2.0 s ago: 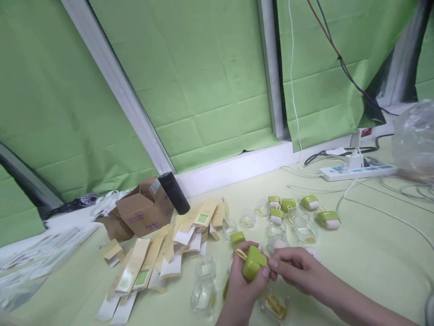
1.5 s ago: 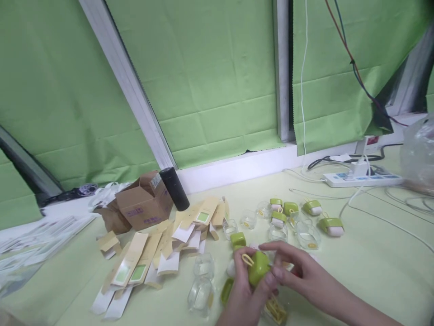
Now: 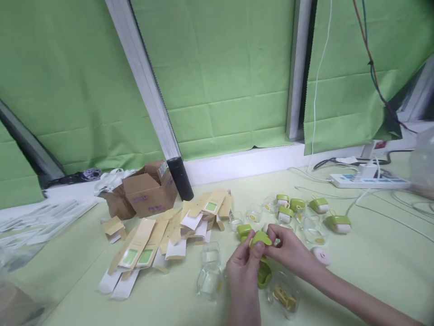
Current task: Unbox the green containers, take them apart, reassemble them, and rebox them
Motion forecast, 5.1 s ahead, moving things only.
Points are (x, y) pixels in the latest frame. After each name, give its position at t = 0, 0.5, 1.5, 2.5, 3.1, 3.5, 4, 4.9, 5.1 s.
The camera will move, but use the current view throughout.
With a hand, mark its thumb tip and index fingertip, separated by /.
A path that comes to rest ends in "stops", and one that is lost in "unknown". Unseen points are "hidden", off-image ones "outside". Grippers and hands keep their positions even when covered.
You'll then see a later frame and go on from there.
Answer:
green container with yellow loop: (260, 241) (265, 241) (234, 236) (226, 242) stops
green container with yellow loop: (285, 213) (285, 213) (285, 213) (243, 243) (250, 252) (257, 256) (256, 251) (236, 234) (244, 239)
pale pink rounded insert: (284, 217) (284, 217) (284, 217) (250, 250) (258, 256) (263, 260) (270, 265) hidden hidden
left hand: (257, 241)/(253, 230) (264, 243)/(255, 228) (240, 236)/(241, 228) (249, 244)/(245, 233) (263, 253)/(252, 238) (279, 266)/(257, 243) (278, 270)/(253, 236) (226, 229)/(243, 228) (241, 233)/(247, 228)
right hand: (258, 245)/(274, 247) (272, 253)/(285, 251) unknown

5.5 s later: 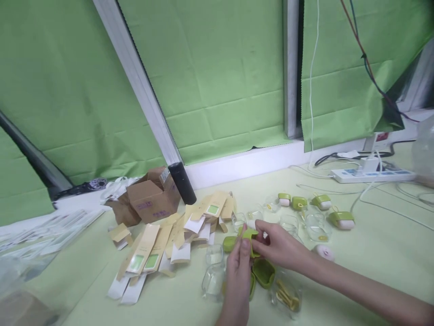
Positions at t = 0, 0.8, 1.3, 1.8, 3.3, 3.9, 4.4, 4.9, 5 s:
green container with yellow loop: (284, 198) (284, 198) (284, 198) (284, 194) (250, 262) (253, 248) (251, 235) (239, 231) (238, 230)
pale pink rounded insert: (284, 202) (284, 202) (284, 202) hidden hidden (265, 258) (263, 242) hidden hidden
left hand: (248, 238)/(248, 229) (264, 252)/(259, 230) (273, 212)/(267, 198) (291, 187)/(287, 185) (261, 268)/(255, 245) unknown
right hand: (250, 241)/(262, 243) (280, 258)/(288, 255) (291, 292)/(285, 284) (289, 255)/(296, 268) (264, 261)/(271, 280) (267, 255)/(276, 265) (259, 246)/(262, 235) (260, 221)/(268, 225) (261, 220)/(270, 231)

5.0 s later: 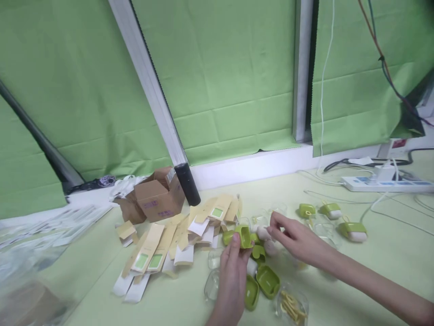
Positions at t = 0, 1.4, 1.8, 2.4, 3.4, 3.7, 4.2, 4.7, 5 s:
green container with yellow loop: (243, 236) (250, 242) hidden hidden hidden hidden hidden hidden hidden
green container with yellow loop: (307, 210) (307, 210) (307, 210) (267, 197) (256, 259) (259, 258) (256, 260) (259, 252) (244, 246)
pale pink rounded insert: hidden hidden hidden (282, 197) hidden hidden hidden (272, 253) (276, 233)
left hand: (237, 235)/(247, 232) (255, 247)/(249, 232) (309, 218)/(314, 205) (281, 197)/(277, 186) (272, 261)/(256, 243) (278, 265)/(258, 245) (272, 265)/(257, 246) (263, 252)/(257, 243) (243, 237)/(240, 232)
right hand: (268, 227)/(277, 239) (304, 307)/(303, 300) (303, 283)/(307, 293) unknown

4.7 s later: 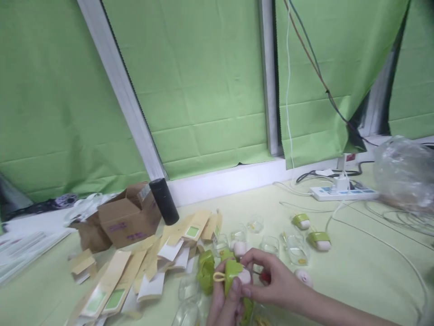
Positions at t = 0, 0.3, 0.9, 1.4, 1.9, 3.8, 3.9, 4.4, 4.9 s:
green container with yellow loop: (234, 276) (219, 271) (237, 273) (241, 275) (248, 274) hidden hidden hidden hidden
green container with yellow loop: (300, 221) (300, 221) (300, 221) (300, 221) (300, 221) (297, 209) (295, 206) (230, 276) (223, 288)
pale pink rounded insert: (244, 277) (250, 252) hidden hidden hidden hidden hidden hidden hidden
left hand: (234, 278)/(232, 265) (213, 262)/(215, 255) (225, 268)/(234, 269) (237, 277)/(246, 274) (244, 284)/(239, 256) (307, 208)/(303, 206) (304, 208)/(299, 203) (239, 276)/(224, 255) unknown
right hand: (243, 295)/(242, 276) (255, 261)/(252, 254) (252, 274)/(254, 281) (252, 278)/(253, 288) (252, 287)/(264, 285) (299, 289)/(303, 292) (302, 282)/(305, 287) (253, 271)/(261, 288) (233, 285)/(242, 301)

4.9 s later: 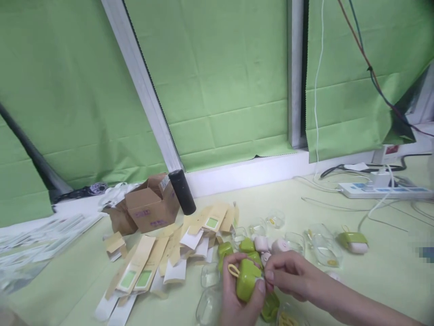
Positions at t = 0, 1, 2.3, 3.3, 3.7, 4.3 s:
green container with yellow loop: (248, 279) (260, 284) (274, 291) hidden hidden hidden
green container with yellow loop: (353, 241) (353, 241) (353, 241) (353, 241) (325, 209) (257, 270)
pale pink rounded insert: (359, 247) (359, 247) (359, 247) (359, 247) (335, 215) hidden
right hand: (262, 278)/(271, 295) (269, 298)/(273, 283) (271, 287)/(285, 296) (279, 296)/(283, 300) unknown

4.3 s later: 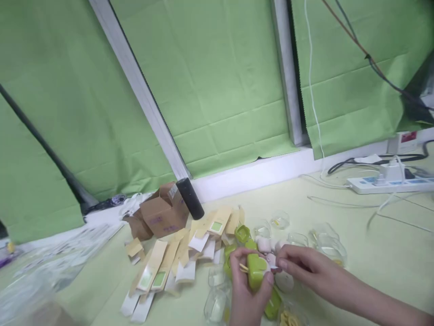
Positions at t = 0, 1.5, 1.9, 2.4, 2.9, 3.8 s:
green container with yellow loop: (258, 270) hidden (261, 269) (272, 277) (279, 280) (273, 277)
right hand: (277, 262)/(283, 277) (278, 271)/(272, 250) (281, 256)/(286, 259) (284, 275)/(284, 283) (283, 284)/(290, 299) (297, 289)/(294, 292)

